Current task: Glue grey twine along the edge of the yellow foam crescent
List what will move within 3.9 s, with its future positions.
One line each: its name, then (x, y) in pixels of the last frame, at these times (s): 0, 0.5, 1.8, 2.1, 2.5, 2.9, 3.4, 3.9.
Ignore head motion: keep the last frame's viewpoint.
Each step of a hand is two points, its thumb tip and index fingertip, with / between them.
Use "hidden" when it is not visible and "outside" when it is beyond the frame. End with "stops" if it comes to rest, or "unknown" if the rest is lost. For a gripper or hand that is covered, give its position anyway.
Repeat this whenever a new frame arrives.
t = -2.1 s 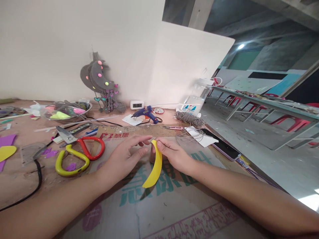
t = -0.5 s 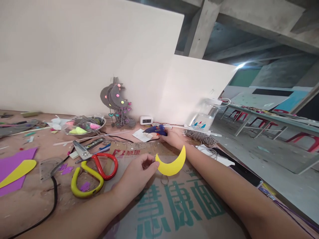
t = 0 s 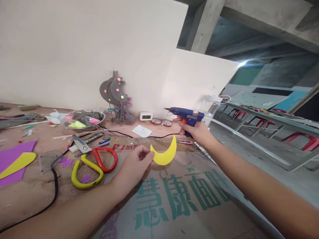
yellow foam crescent: (165, 158) (159, 155) (162, 160) (162, 160) (162, 160) (162, 160) (161, 155) (171, 156)
blue hot glue gun: (187, 116) (185, 152) (180, 155) (180, 155) (180, 155) (180, 155) (188, 142) (171, 118)
right hand: (179, 123)/(176, 122) (177, 158)/(173, 156) (172, 162)/(169, 157) (173, 161)/(169, 156) (173, 160)/(168, 155) (172, 160)/(168, 156) (182, 145)/(178, 155) (170, 122)/(170, 124)

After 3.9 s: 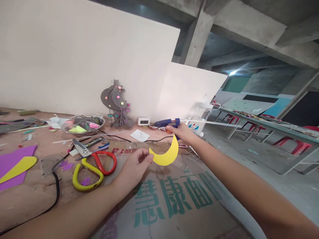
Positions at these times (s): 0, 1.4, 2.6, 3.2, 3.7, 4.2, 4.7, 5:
yellow foam crescent: (166, 158) (169, 172) (166, 180) (166, 179) (167, 178) (170, 180) (171, 183) (171, 184)
blue hot glue gun: (167, 123) (156, 132) stops
strand of grey twine: (160, 173) (162, 151) (160, 158) (160, 158) (164, 151) (163, 148) (162, 156) (161, 158)
left hand: (154, 154)/(153, 159) (161, 164)/(156, 166) (159, 164)/(158, 169) (159, 165)/(157, 169) (159, 163)/(156, 167) (158, 159)/(156, 162) (160, 161)/(158, 165) (160, 162)/(159, 166)
right hand: (166, 127)/(166, 129) (168, 147)/(163, 147) (162, 160)/(160, 159) (162, 159)/(160, 160) (180, 142)/(169, 140) (171, 145)/(168, 143) (166, 153)/(164, 155) (164, 157)/(165, 160)

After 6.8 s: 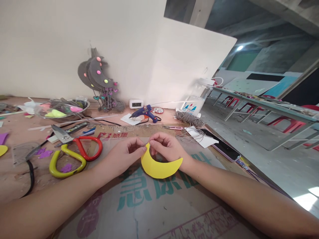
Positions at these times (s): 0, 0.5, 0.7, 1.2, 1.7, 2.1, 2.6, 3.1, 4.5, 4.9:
yellow foam crescent: (159, 170) (159, 172) (156, 175) (156, 176) (156, 175) (156, 174) (155, 173) (155, 175) (153, 172) (154, 171)
left hand: (148, 148)/(146, 153) (147, 145)/(148, 149) (147, 145)/(146, 149) (146, 146)/(150, 150) (129, 133)/(133, 140) (142, 139)/(144, 137) (148, 146)/(148, 153) (147, 142)/(146, 151) (146, 143)/(145, 148) (138, 136)/(141, 140)
right hand: (150, 142)/(150, 143) (149, 145)/(150, 145) (148, 147)/(149, 148) (148, 147)/(149, 148) (148, 147)/(150, 149) (148, 145)/(150, 146) (148, 145)/(150, 147) (147, 145)/(150, 147) (141, 157)/(143, 157) (144, 153)/(146, 156)

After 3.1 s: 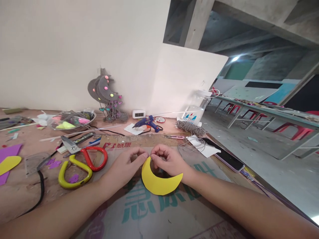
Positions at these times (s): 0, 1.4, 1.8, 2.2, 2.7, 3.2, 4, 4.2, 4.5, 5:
yellow foam crescent: (159, 186) (156, 183) (157, 181) (156, 182) (156, 176) (157, 175) (160, 173) (160, 173) (160, 176) (161, 180)
small pink thread snips: (175, 137) (175, 137) (175, 137) (175, 137) (175, 137) (175, 137) (168, 126) (162, 141) (156, 149) (156, 150)
strand of grey twine: (150, 156) hidden hidden hidden (151, 150) (161, 156) (159, 156) hidden hidden hidden
left hand: (150, 153)/(149, 162) (149, 154)/(148, 158) (142, 146)/(144, 151) (148, 152)/(149, 150) (148, 151)/(149, 156) (148, 151)/(147, 154) (149, 152)/(147, 156) (148, 151)/(147, 156) (149, 153)/(147, 157) (150, 154)/(147, 160)
right hand: (150, 156)/(153, 157) (145, 168)/(146, 168) (147, 163)/(149, 166) (147, 164)/(148, 167) (152, 152)/(154, 155) (174, 133)/(168, 129) (170, 128)/(164, 123) (160, 145)/(156, 135) (156, 153)/(152, 142) (155, 155)/(151, 144)

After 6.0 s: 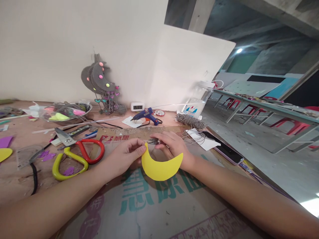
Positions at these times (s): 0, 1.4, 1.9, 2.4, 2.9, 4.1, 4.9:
yellow foam crescent: (160, 171) (160, 170) (159, 171) (160, 157) (150, 143) (150, 144) (156, 148)
small pink thread snips: (155, 141) (155, 141) (162, 126) (165, 130) stops
left hand: (148, 146)/(146, 152) (149, 145)/(146, 152) (148, 146)/(148, 147) (146, 144)/(146, 139) (140, 138)/(136, 129) (140, 136)/(136, 129) (142, 140)/(140, 127)
right hand: (155, 146)/(151, 137) (155, 146)/(151, 138) (164, 131)/(160, 121) (155, 137)/(153, 143) (154, 143)/(157, 150) (202, 172)/(193, 191) (146, 142)/(138, 140)

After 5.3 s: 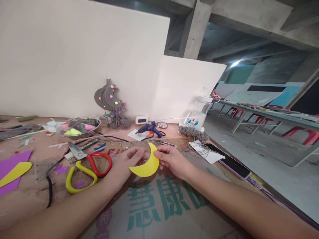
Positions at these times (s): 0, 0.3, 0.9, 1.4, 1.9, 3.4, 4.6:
yellow foam crescent: (149, 169) (151, 162) (149, 169) (147, 176) (148, 182) (149, 187) (150, 189)
small pink thread snips: (168, 143) (168, 143) (168, 143) (168, 143) (168, 143) (158, 162) (156, 164)
left hand: (145, 149)/(148, 150) (136, 144)/(145, 150) (150, 158)/(151, 158) (144, 150)/(150, 157) (152, 161)/(146, 166) (152, 168)/(148, 179) (151, 169)/(144, 180)
right hand: (154, 153)/(152, 153) (157, 149)/(159, 152) (152, 156)/(157, 162) (152, 156)/(156, 166) (169, 137)/(167, 137) (165, 162)/(156, 158) (163, 164)/(153, 160)

